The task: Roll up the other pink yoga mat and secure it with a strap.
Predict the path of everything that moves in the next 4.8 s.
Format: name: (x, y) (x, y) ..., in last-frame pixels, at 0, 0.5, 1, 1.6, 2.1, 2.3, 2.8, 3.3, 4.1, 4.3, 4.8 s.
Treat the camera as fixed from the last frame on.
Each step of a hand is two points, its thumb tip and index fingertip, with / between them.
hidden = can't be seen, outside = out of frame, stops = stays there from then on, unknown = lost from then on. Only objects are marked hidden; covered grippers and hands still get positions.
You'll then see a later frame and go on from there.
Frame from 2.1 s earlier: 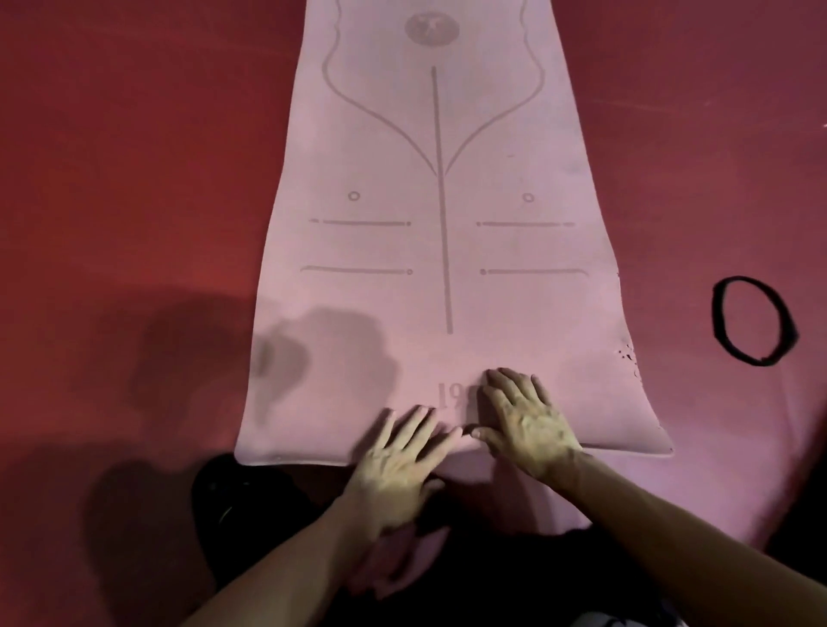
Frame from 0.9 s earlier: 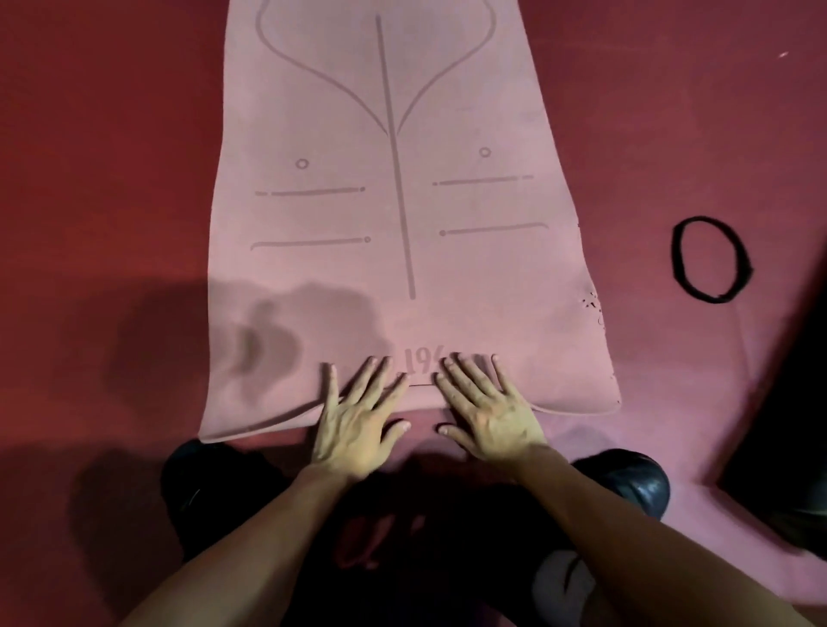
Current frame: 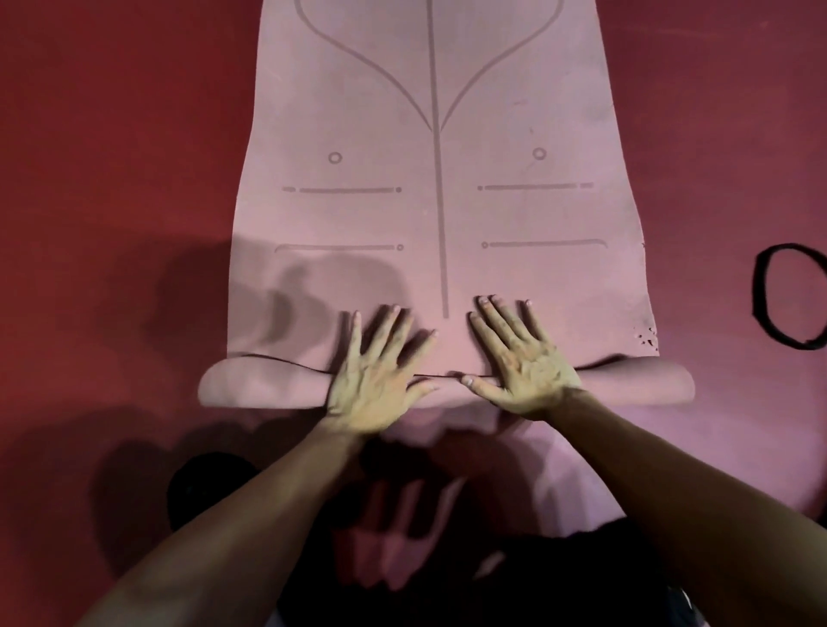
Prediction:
pink yoga mat: (439, 207) (439, 208) (439, 203) (437, 193) (438, 180) (437, 178) (437, 159) (437, 158) (437, 135) (438, 113) (438, 171)
left hand: (429, 383)/(425, 333) (442, 385)/(436, 333) (426, 388)/(414, 341) (424, 348)/(404, 311) (423, 330)/(414, 286) (404, 320)/(382, 282) (393, 290)/(377, 261) (385, 284)/(379, 258) (419, 291)/(420, 235) (416, 292)/(419, 245) (411, 402)/(409, 352)
right hand: (464, 374)/(480, 311) (476, 355)/(505, 311) (479, 343)/(518, 298) (478, 338)/(512, 292) (489, 326)/(522, 287) (485, 300)/(521, 262) (528, 282)/(567, 260) (502, 291)/(528, 256) (487, 304)/(489, 245) (509, 300)/(498, 253) (498, 396)/(479, 344)

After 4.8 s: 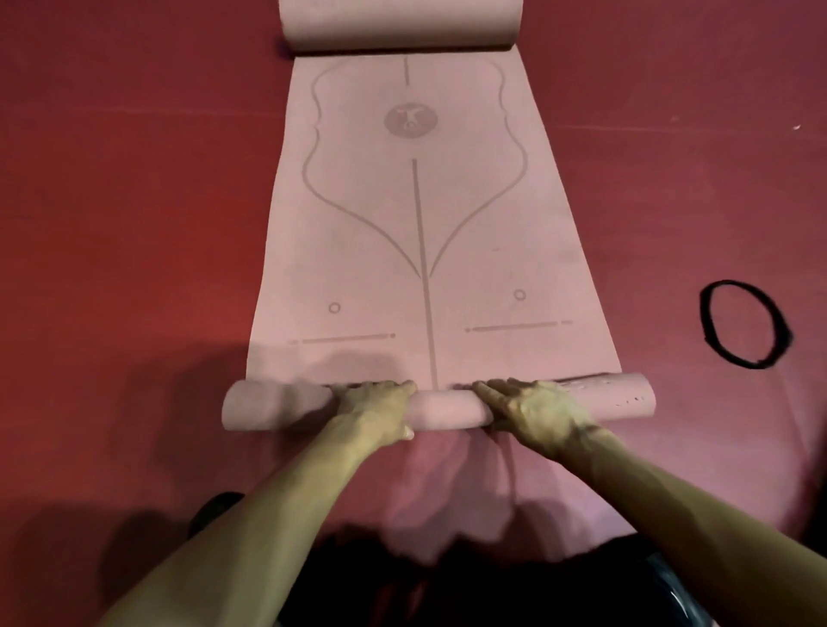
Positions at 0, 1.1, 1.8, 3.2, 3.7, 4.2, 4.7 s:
pink yoga mat: (421, 239) (418, 233) (418, 216) (419, 235) (425, 254) (425, 246) (422, 233)
left hand: (410, 433)/(407, 390) (400, 415)/(408, 358) (420, 390)/(418, 332) (409, 401)/(417, 348) (411, 424)/(419, 372) (400, 415)/(391, 353) (402, 408)/(389, 345)
right hand: (487, 422)/(467, 378) (491, 396)/(498, 357) (477, 396)/(478, 316) (499, 404)/(504, 363) (515, 444)/(512, 370) (485, 435)/(505, 364) (448, 417)/(478, 344)

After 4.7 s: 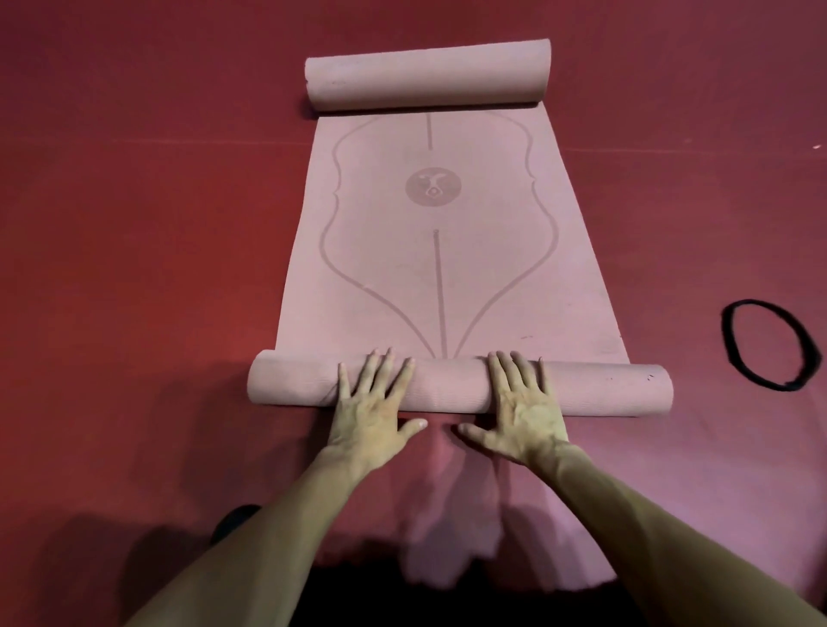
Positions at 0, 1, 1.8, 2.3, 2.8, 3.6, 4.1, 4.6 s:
pink yoga mat: (439, 252) (431, 238) (434, 211) (437, 205) (451, 283) (453, 278) (452, 263) (454, 252)
left hand: (419, 422)/(406, 360) (418, 366)/(407, 325) (439, 312)/(421, 277) (422, 331)/(417, 277) (415, 435)/(418, 378) (437, 414)/(429, 358) (445, 376)/(434, 323) (453, 357)/(443, 308)
right hand: (464, 433)/(494, 360) (457, 409)/(485, 327) (465, 367)/(482, 283) (485, 344)/(482, 295) (493, 447)/(487, 392) (474, 467)/(502, 378) (472, 416)/(510, 334) (487, 398)/(506, 322)

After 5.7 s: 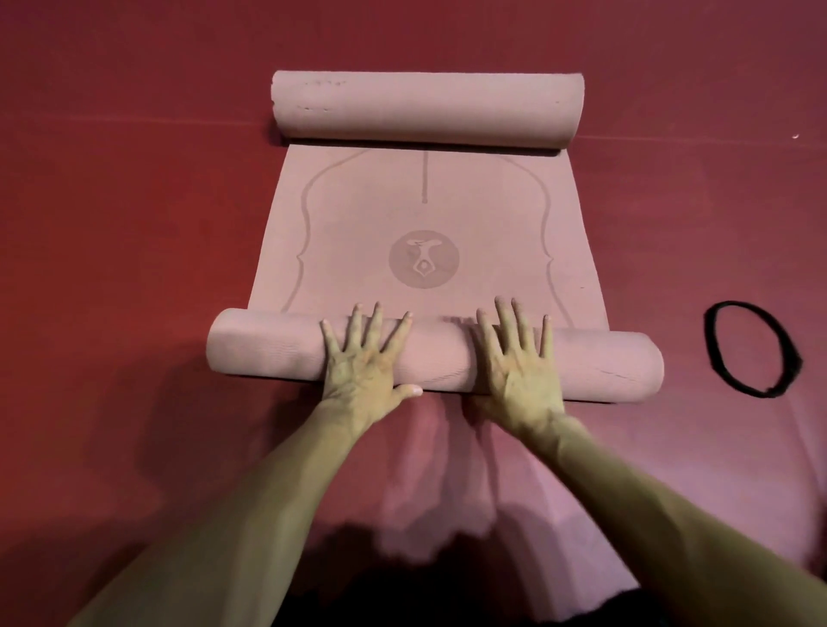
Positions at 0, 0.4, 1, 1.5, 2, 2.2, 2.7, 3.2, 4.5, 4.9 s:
pink yoga mat: (426, 246) (429, 244) (427, 297) (425, 284) (423, 269) (421, 266) (423, 252) (428, 240) (444, 336) (442, 321)
left hand: (423, 382)/(404, 306) (420, 382)/(410, 309) (429, 440)/(410, 363) (432, 433)/(405, 361) (428, 409)/(408, 345) (433, 379)/(413, 315) (421, 355)/(404, 301) (427, 362)/(408, 303) (414, 455)/(425, 363) (446, 430)/(444, 353)
right hand: (471, 409)/(485, 317) (491, 385)/(481, 332) (489, 433)/(482, 351) (474, 429)/(476, 330) (447, 419)/(470, 317) (471, 429)/(487, 321) (455, 379)/(480, 287) (456, 371)/(472, 276) (485, 467)/(486, 388) (491, 436)/(493, 332)

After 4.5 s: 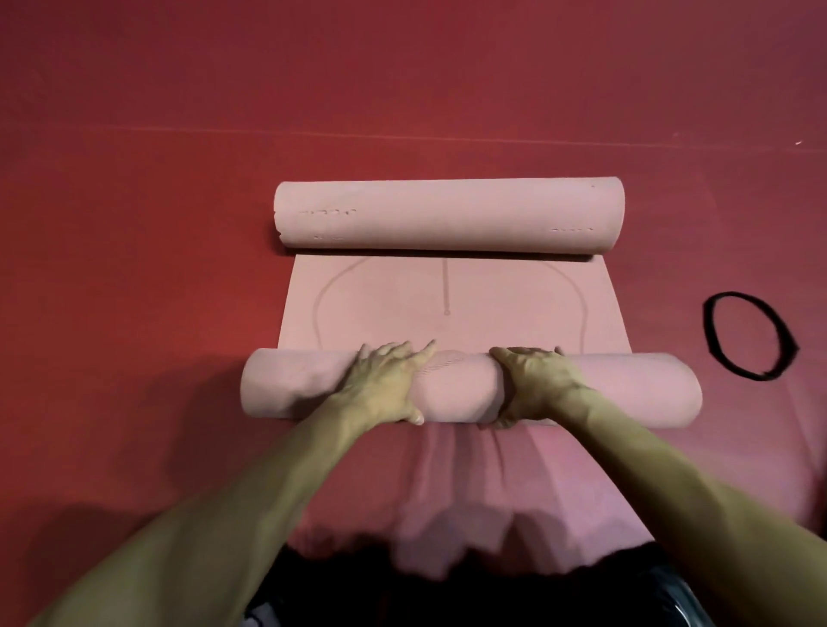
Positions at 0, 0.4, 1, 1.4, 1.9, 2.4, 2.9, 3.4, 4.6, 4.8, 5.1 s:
pink yoga mat: (455, 313) (453, 300) (453, 286) (450, 283) (447, 269) (451, 262) (450, 256) (449, 254) (455, 327) (453, 320) (455, 316)
left hand: (426, 417)/(437, 336) (455, 396)/(454, 329) (445, 363)/(426, 312) (445, 336)/(424, 290) (442, 326)/(421, 282) (448, 313)/(428, 269) (449, 291)/(433, 243) (445, 303)/(442, 246) (426, 376)/(447, 335) (442, 364)/(448, 327) (458, 369)/(449, 305)
right hand: (489, 428)/(492, 363) (496, 402)/(499, 313) (479, 390)/(490, 299) (466, 389)/(498, 296) (473, 341)/(497, 284) (475, 322)/(503, 276) (476, 295)/(504, 254) (473, 310)/(500, 248) (497, 366)/(497, 327) (496, 354)/(501, 322) (483, 377)/(496, 311)

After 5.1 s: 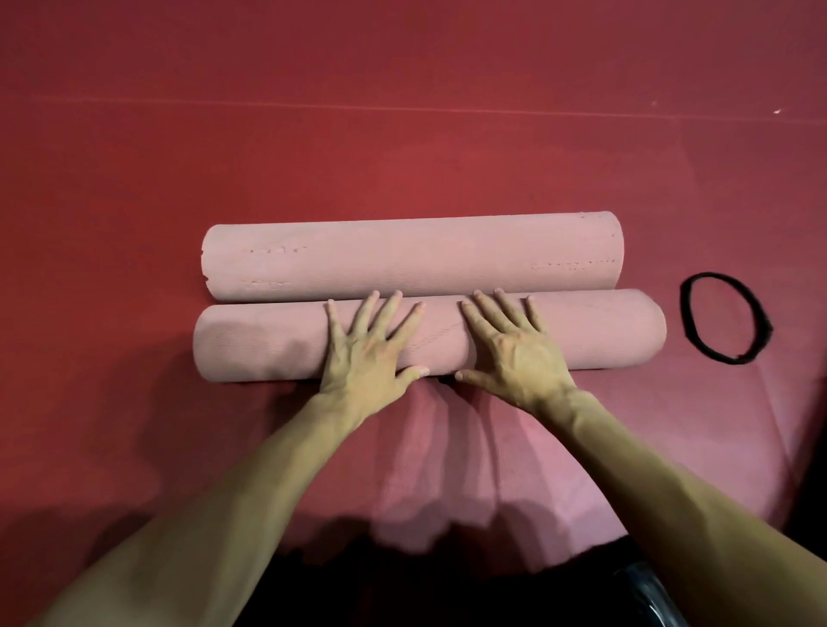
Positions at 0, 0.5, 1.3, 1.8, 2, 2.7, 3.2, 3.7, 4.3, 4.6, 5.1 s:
pink yoga mat: (423, 310) (424, 306) (425, 347) (424, 333) (423, 327) (424, 318) (423, 313) (424, 292) (426, 277) stops
left hand: (427, 368)/(416, 298) (432, 374)/(418, 291) (429, 413)/(423, 326) (436, 415)/(426, 313) (433, 401)/(423, 298) (417, 365)/(402, 303) (427, 381)/(401, 323) (432, 317)/(401, 264) (431, 292)/(400, 248) (422, 303)/(408, 258) (431, 330)/(410, 255)
right hand: (454, 375)/(468, 302) (452, 377)/(464, 289) (456, 415)/(447, 329) (445, 413)/(452, 305) (435, 403)/(451, 301) (441, 354)/(468, 292) (437, 335)/(464, 282) (434, 331)/(463, 274) (433, 307)/(463, 259) (429, 280)/(463, 234) (454, 347)/(460, 269)

